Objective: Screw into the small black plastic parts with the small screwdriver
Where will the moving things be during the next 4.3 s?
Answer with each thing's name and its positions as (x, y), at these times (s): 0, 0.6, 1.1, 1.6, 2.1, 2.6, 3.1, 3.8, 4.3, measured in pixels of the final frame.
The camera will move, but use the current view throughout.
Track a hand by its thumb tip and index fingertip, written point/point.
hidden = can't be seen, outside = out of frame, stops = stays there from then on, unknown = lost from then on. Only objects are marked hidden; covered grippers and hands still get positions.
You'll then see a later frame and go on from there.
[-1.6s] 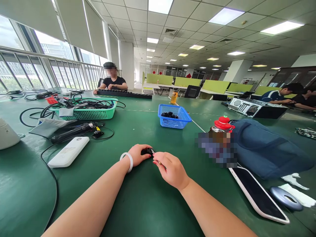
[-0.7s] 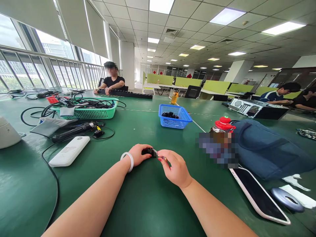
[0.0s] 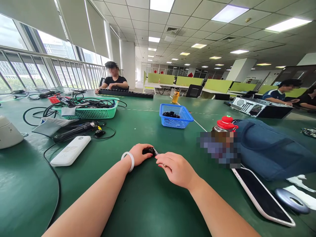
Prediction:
small clear-handled screwdriver: (157, 155) (166, 152) (167, 150) (156, 155) (154, 158) (168, 148) (151, 162) (163, 161) (156, 163)
right hand: (164, 163)/(156, 166) (164, 153)/(164, 150) (170, 149)/(168, 147) (157, 165)/(152, 168) (153, 168)/(149, 172) (173, 144)/(172, 147) (148, 175)/(145, 178) (160, 161)/(159, 166) (154, 165)/(158, 173)

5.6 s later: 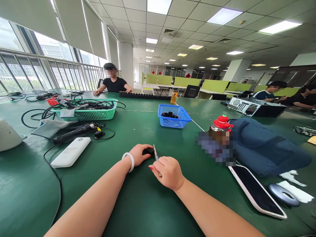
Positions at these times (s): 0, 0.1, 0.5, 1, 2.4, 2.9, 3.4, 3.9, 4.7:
small clear-handled screwdriver: (157, 158) (158, 164) (163, 158) (161, 158) (170, 152) (160, 153) (156, 143) stops
right hand: (152, 166)/(159, 174) (156, 164)/(163, 176) (165, 154)/(169, 167) (162, 154)/(168, 166) (174, 143)/(174, 156) (157, 142)/(160, 156) (148, 131)/(155, 144) (147, 135)/(154, 146) (147, 138)/(153, 147)

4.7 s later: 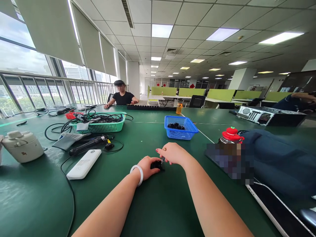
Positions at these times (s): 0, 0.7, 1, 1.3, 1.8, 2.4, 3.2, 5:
small clear-handled screwdriver: (163, 157) (162, 158) (162, 158) (162, 157) (169, 144) (169, 147) (166, 152) hidden
black plastic housing part: (157, 165) (157, 165) (157, 164) (157, 164) (157, 165) (157, 165) (157, 161) (117, 153)
small black plastic piece: hidden hidden hidden hidden (155, 155) (148, 159) hidden hidden
left hand: (158, 171)/(161, 161) (158, 171)/(161, 163) (159, 169)/(162, 162) (158, 167)/(162, 162) (152, 157)/(156, 151) (151, 157)/(148, 159) (161, 165)/(156, 151) (115, 157)/(115, 148)
right hand: (156, 151)/(162, 161) (155, 153)/(159, 158) (159, 155)/(160, 158) (162, 156)/(160, 158) (168, 140)/(168, 145) (171, 149)/(167, 147) (168, 152)/(163, 152) unknown

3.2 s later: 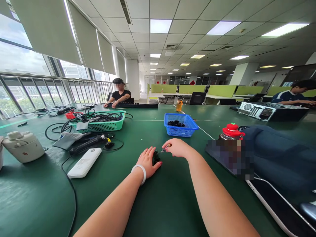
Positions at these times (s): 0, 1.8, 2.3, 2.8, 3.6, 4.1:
small clear-handled screwdriver: (165, 149) hidden hidden hidden (170, 175) (169, 175)
black plastic housing part: (156, 159) (117, 151) hidden hidden hidden hidden
left hand: (160, 162)/(155, 148) (114, 156)/(114, 147) (120, 152)/(121, 149) (115, 154)/(114, 145) (109, 157)/(113, 145) (114, 150)/(116, 144)

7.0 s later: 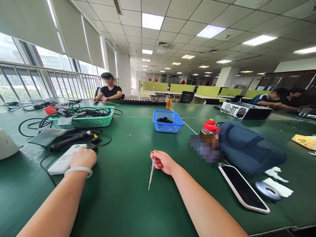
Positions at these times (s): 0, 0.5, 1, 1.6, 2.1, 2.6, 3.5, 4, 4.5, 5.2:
left hand: (95, 153)/(94, 154) (94, 147)/(95, 148) (91, 142)/(91, 144) (95, 140)/(96, 146) (98, 148)/(99, 143) (100, 157)/(103, 153) (84, 158)/(96, 148) (94, 158)/(95, 152) (98, 142)/(97, 141) (96, 147)/(99, 145)

